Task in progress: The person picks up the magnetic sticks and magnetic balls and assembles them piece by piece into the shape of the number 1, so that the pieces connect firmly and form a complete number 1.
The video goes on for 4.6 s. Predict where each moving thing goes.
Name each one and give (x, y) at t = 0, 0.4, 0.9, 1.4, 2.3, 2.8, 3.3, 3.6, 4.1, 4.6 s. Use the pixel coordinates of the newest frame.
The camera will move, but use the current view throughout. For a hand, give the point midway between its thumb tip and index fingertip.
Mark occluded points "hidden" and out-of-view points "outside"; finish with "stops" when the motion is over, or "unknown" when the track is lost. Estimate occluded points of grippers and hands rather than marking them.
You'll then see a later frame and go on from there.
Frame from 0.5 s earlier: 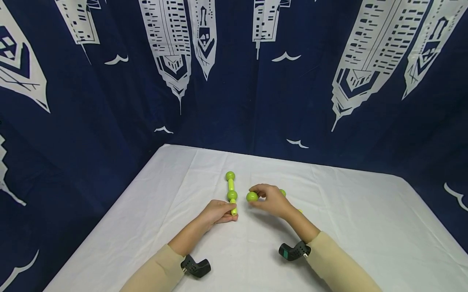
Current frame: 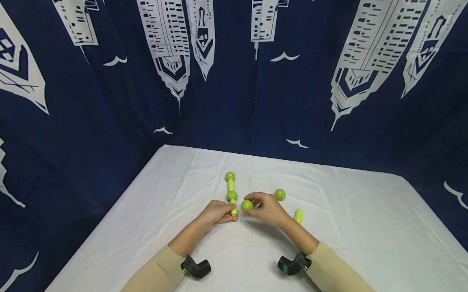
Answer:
green magnetic ball: (247, 206) (243, 211) (234, 219) (233, 225) (235, 219) (236, 219) (237, 217) (239, 214) (239, 213) (236, 208)
right hand: (250, 205) (245, 213) (237, 221) (236, 225) (239, 220) (240, 220) (242, 218) (244, 215) stops

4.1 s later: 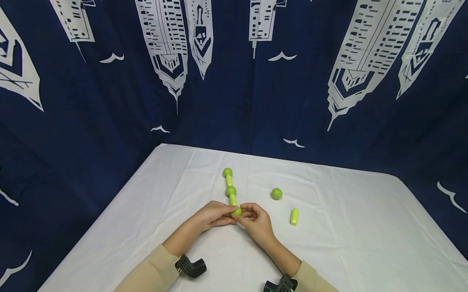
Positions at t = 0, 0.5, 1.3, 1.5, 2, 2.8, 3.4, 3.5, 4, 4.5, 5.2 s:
right hand: (242, 212) (243, 212) (261, 204) (269, 203) (291, 206) (315, 207) (307, 209) (304, 209) (298, 209) stops

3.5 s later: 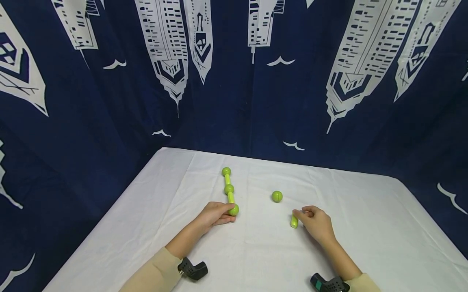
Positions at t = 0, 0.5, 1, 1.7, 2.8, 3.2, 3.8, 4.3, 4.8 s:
lime green magnetic stick: (295, 220) (295, 215) (295, 215) (294, 214) (247, 224) (239, 226) stops
right hand: (304, 211) (298, 211) (298, 212) (297, 211) (250, 218) (241, 221) stops

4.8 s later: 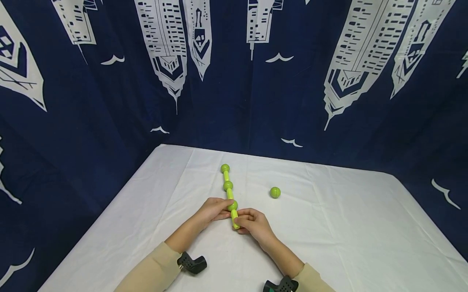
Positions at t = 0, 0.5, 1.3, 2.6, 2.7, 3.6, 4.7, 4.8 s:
green magnetic ball: (233, 205) (232, 206) (234, 204) (228, 198) stops
lime green magnetic stick: (235, 220) (235, 220) (236, 218) (230, 210) stops
right hand: (240, 216) (239, 217) (240, 217) (243, 214) (242, 214) (243, 213) (273, 188) (275, 186)

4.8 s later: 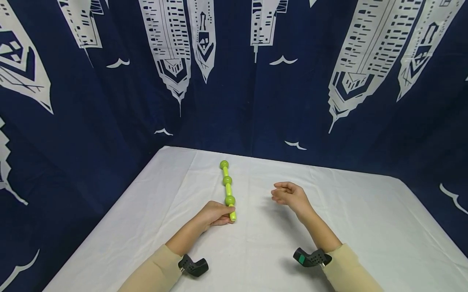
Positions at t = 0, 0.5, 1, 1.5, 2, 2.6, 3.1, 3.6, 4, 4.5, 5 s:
green magnetic ball: (278, 195) (278, 195) (278, 195) (278, 195) (279, 195) (279, 194) (273, 195) (269, 198) (264, 202) (255, 210) (245, 218)
right hand: (279, 188) (289, 184) (287, 188) (283, 193) (282, 194) (283, 194) (277, 195) (271, 198) (265, 202) (257, 211) (247, 219)

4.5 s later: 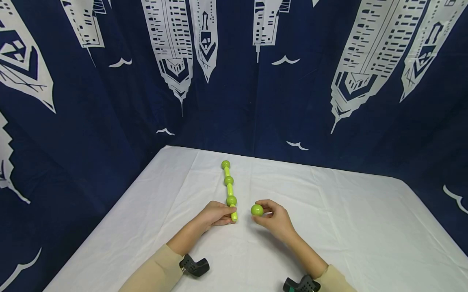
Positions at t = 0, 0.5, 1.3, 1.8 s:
green magnetic ball: (257, 210) (246, 218) (241, 225) (239, 225)
right hand: (258, 211) (248, 219) (244, 225) (240, 226)

